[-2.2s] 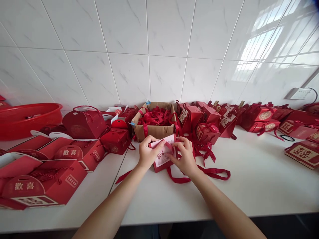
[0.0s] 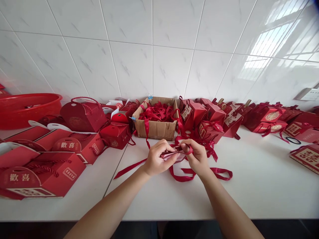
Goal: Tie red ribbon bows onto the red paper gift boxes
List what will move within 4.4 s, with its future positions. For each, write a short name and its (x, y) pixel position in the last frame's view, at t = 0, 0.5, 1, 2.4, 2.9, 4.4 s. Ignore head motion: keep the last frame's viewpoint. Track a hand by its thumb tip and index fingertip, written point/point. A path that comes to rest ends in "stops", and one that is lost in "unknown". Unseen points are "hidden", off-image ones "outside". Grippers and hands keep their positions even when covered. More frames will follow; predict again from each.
small red and pink paper gift box: (173, 155) (174, 155) (174, 156) (173, 157) (173, 157) (182, 156)
left hand: (178, 154)/(175, 155) (178, 155)/(176, 155) (178, 155)/(177, 155) (178, 155)/(178, 151) (177, 154)/(178, 153) (180, 157)/(175, 148)
right hand: (183, 146)/(180, 148) (182, 146)/(178, 148) (183, 146)/(177, 149) (183, 149)/(176, 153) (183, 150)/(177, 151) (190, 161)/(188, 150)

